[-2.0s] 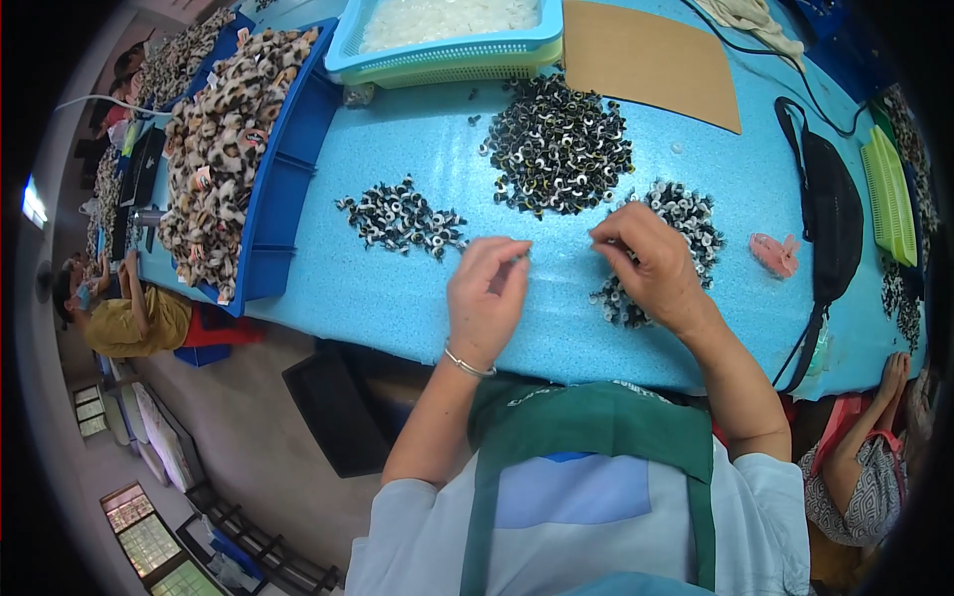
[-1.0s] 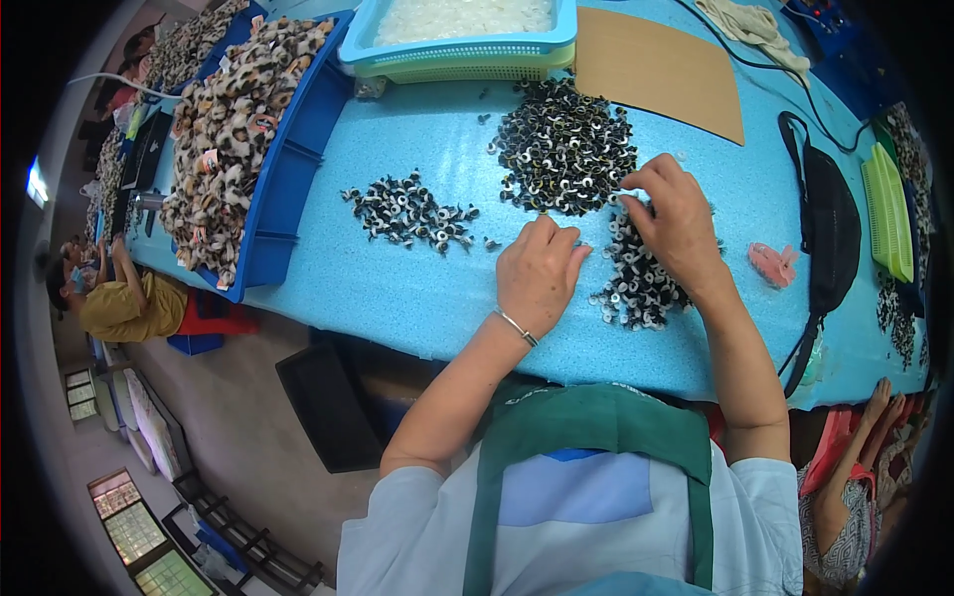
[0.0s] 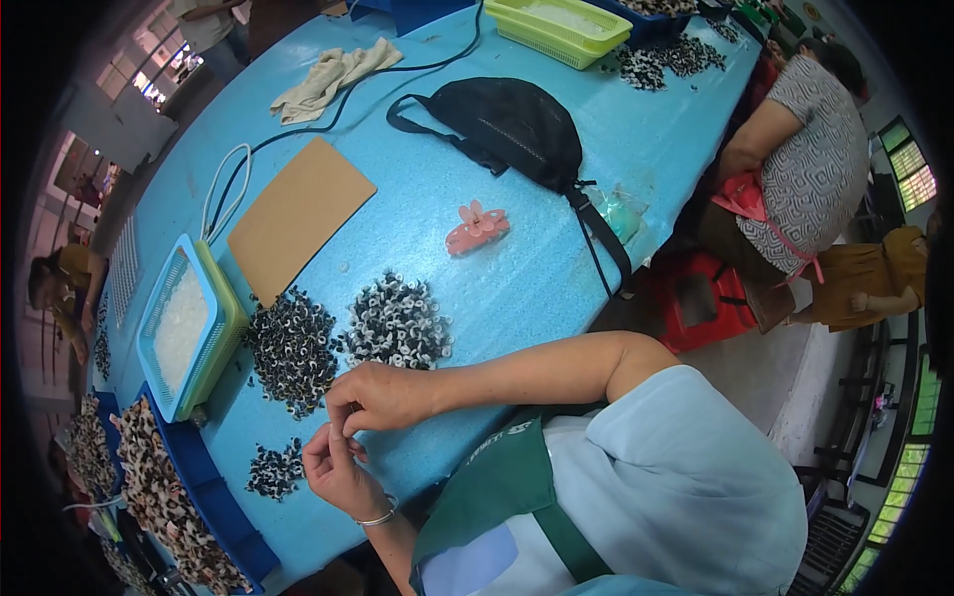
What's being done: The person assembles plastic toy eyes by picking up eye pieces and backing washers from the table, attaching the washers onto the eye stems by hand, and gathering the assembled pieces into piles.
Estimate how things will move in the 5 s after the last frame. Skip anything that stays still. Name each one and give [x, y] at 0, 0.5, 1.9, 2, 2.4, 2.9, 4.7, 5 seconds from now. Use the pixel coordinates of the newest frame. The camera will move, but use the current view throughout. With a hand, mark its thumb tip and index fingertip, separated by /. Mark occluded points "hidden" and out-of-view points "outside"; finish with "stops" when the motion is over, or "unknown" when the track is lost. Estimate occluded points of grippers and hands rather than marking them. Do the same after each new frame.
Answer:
left hand: [330, 426]/[332, 430] [323, 431]/[325, 434] [286, 454]/[288, 451] [286, 455]/[287, 451] [287, 451]/[293, 448] [287, 458]/[293, 452] [396, 407]/[387, 404] [381, 413]/[378, 406]
right hand: [351, 433]/[343, 422] [345, 437]/[342, 430] [294, 470]/[293, 447] [294, 472]/[293, 447] [302, 463]/[294, 443] [312, 463]/[304, 447] [390, 396]/[384, 391] [394, 411]/[391, 404]

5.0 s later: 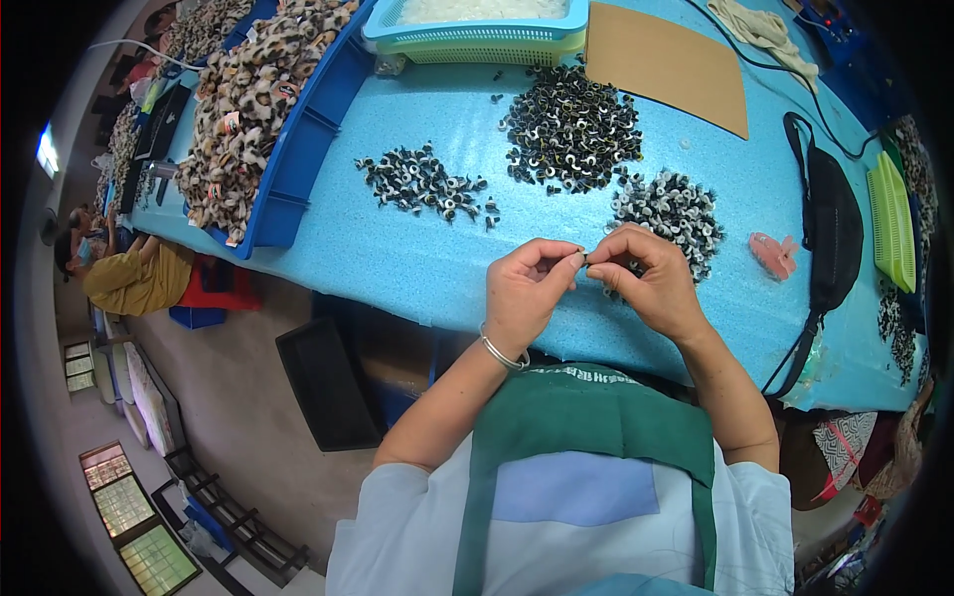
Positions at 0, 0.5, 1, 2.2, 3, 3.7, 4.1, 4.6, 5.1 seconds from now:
black plastic toy eye: [586, 261] [574, 263] [491, 206] hidden hidden hidden hidden hidden hidden
black plastic toy eye: hidden hidden hidden [598, 258] [590, 261] [502, 207] [509, 207] hidden hidden
left hand: [577, 257]/[580, 250] [568, 260]/[571, 252] [497, 218]/[501, 206] [588, 259]/[586, 254] [580, 266]/[580, 240] [506, 223]/[511, 210] [575, 254]/[573, 242] [546, 231]/[551, 232] [565, 238]/[571, 242]
right hand: [594, 272]/[598, 264] [579, 262]/[583, 250] [543, 197]/[560, 186] [600, 271]/[604, 258] [596, 271]/[597, 255] [576, 183]/[577, 173] [573, 188]/[574, 184] [593, 230]/[579, 216] [587, 257]/[585, 245]

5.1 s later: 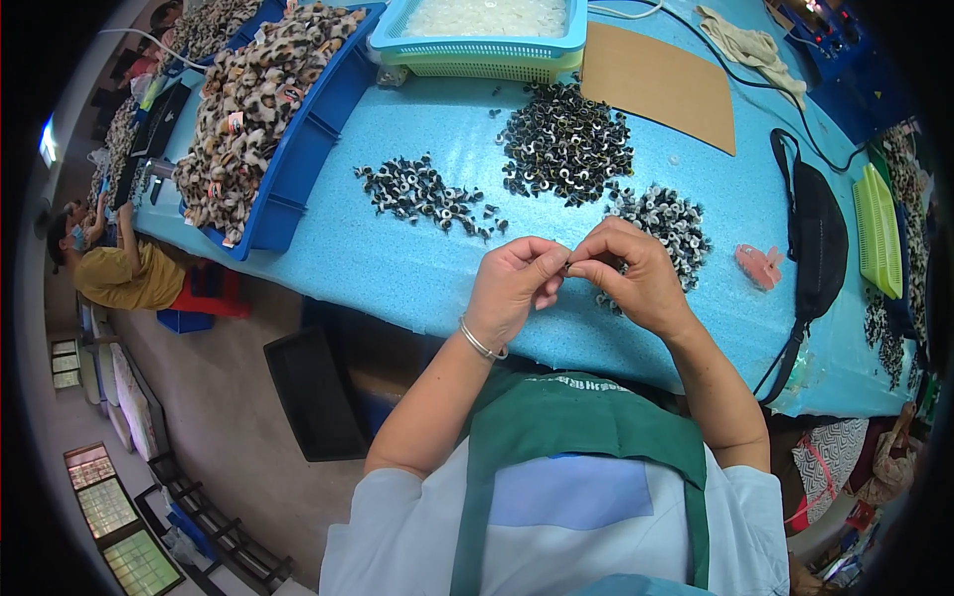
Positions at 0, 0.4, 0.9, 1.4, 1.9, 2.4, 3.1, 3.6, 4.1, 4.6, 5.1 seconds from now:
black plastic toy eye: hidden hidden hidden [591, 250] [571, 264] [562, 264] [506, 228] hidden hidden hidden hidden
black plastic toy eye: hidden hidden hidden hidden hidden hidden [519, 184] [635, 257] [619, 282] [615, 289] [582, 299]
left hand: [558, 249]/[564, 254] [554, 252]/[560, 262] [504, 231]/[507, 220] [559, 249]/[561, 239] [562, 263]/[569, 251] [562, 275]/[555, 241] [491, 237]/[496, 226] [553, 254]/[566, 242] [549, 255]/[561, 243] [584, 283]/[587, 275] [577, 284]/[575, 286]
right hand: [579, 268]/[578, 256] [567, 265]/[570, 251] [530, 197]/[526, 191] [601, 259]/[599, 247] [579, 276]/[578, 257] [571, 273]/[567, 260] [532, 196]/[533, 189] [639, 265]/[632, 242] [623, 293]/[626, 281] [618, 297]/[620, 285] [590, 313]/[594, 301]

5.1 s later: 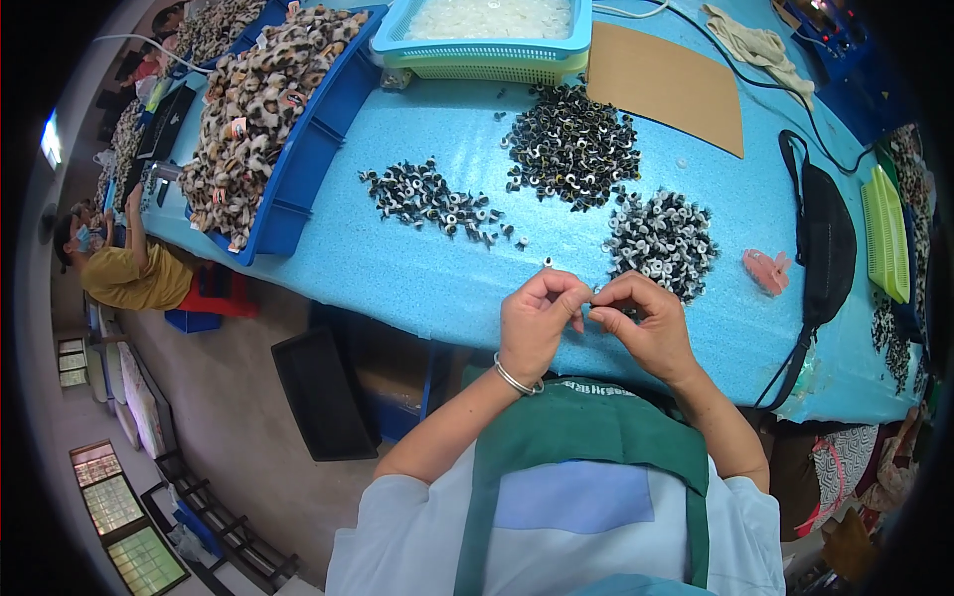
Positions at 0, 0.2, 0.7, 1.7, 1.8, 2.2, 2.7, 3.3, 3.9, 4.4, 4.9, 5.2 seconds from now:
clear plastic washer: [592, 292] [593, 295] [581, 310] hidden hidden hidden hidden hidden hidden hidden hidden hidden
black plastic toy eye: [547, 264] [547, 264] [547, 264] [547, 264] [547, 264] [564, 248] [566, 273] [572, 270] [557, 260] [558, 264] [570, 265] [531, 251]
clear plastic washer: hidden hidden hidden hidden hidden [544, 243] [565, 269] hidden hidden [558, 264] [537, 258] [527, 255]
left hand: [584, 289]/[582, 290] [583, 294]/[581, 291] [574, 308]/[571, 306] [502, 244]/[504, 233] [532, 257]/[536, 246] [536, 247]/[536, 237] [562, 265]/[566, 261] [571, 273]/[579, 266] [558, 267]/[566, 246] [557, 279]/[552, 262] [574, 278]/[565, 264] [536, 262]/[525, 248]
right hand: [596, 317]/[600, 306] [593, 328]/[597, 316] [587, 325]/[591, 315] [545, 243]/[541, 230] [568, 257]/[565, 243] [566, 251]/[566, 245] [575, 270]/[573, 266] [583, 277]/[584, 266] [570, 261]/[574, 254] [568, 266]/[567, 263] [580, 263]/[578, 262] [623, 165]/[619, 158]

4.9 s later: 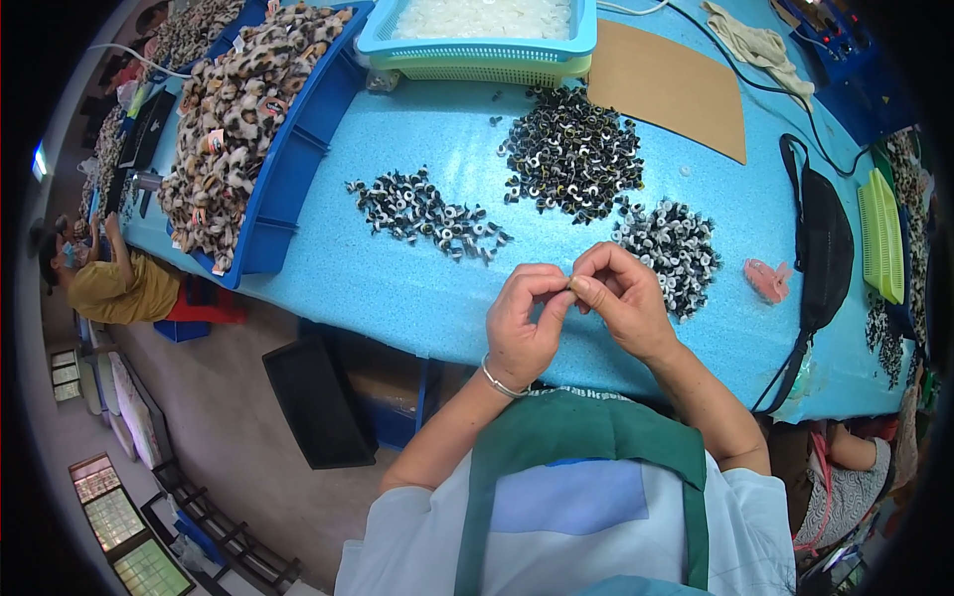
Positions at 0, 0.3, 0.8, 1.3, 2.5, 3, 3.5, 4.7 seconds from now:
black plastic toy eye: [569, 285] [527, 268] hidden hidden hidden hidden hidden hidden
black plastic toy eye: hidden hidden hidden hidden [617, 259] [600, 268] [597, 277] [497, 236]
left hand: [571, 294]/[562, 279] [531, 276]/[521, 262] [448, 242]/[448, 232] [510, 253]/[525, 238] [580, 249]/[580, 237] [591, 263]/[593, 256] [581, 265]/[582, 260] [487, 245]/[490, 233]
right hand: [578, 280]/[576, 277] [622, 173]/[618, 166] [587, 79]/[585, 67] [620, 128]/[612, 118] [628, 256]/[615, 239] [609, 275]/[605, 270] [605, 277]/[603, 273] [503, 201]/[512, 196]

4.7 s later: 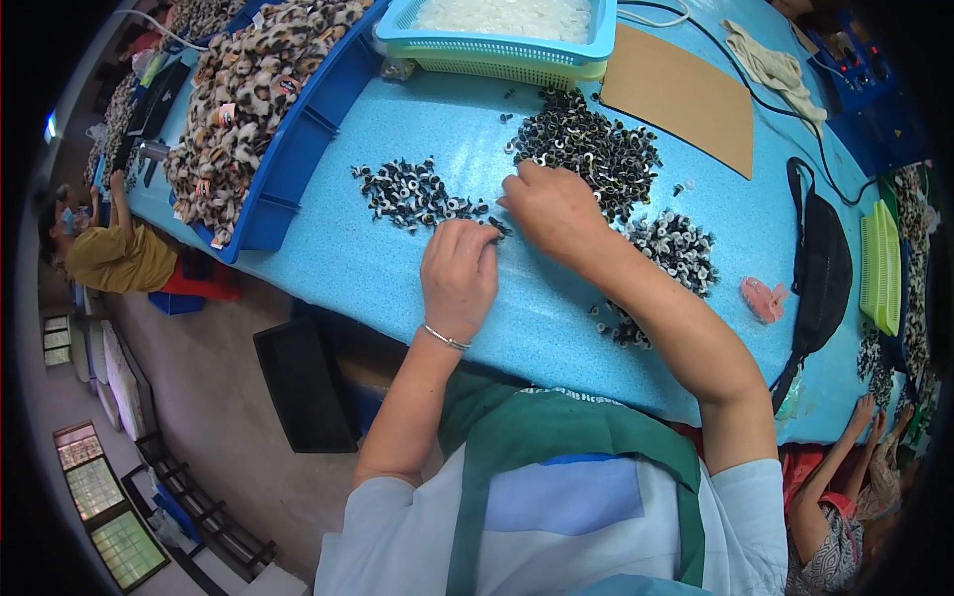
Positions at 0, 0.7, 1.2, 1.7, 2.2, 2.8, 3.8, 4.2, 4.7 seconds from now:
black plastic toy eye: hidden [616, 291] [599, 302] [598, 300] [505, 244] hidden hidden hidden hidden
black plastic toy eye: hidden hidden hidden hidden hidden [628, 279] [594, 304] [589, 298] [557, 283]
clear plastic washer: hidden hidden hidden hidden hidden hidden [589, 303] [587, 301] [560, 288]
left hand: [488, 239]/[493, 227] [591, 304]/[589, 296] [585, 295]/[587, 288] [584, 301]/[588, 294] [505, 256]/[506, 248] [606, 314]/[611, 302] [582, 310]/[584, 297] [578, 303]/[583, 286] [552, 290]/[552, 271]
right hand: [508, 197]/[518, 193] [624, 299]/[618, 284] [603, 314]/[602, 301] [601, 309]/[601, 292] [565, 235]/[570, 225] [639, 285]/[634, 274] [603, 312]/[600, 300] [598, 308]/[597, 291] [577, 288]/[573, 273]

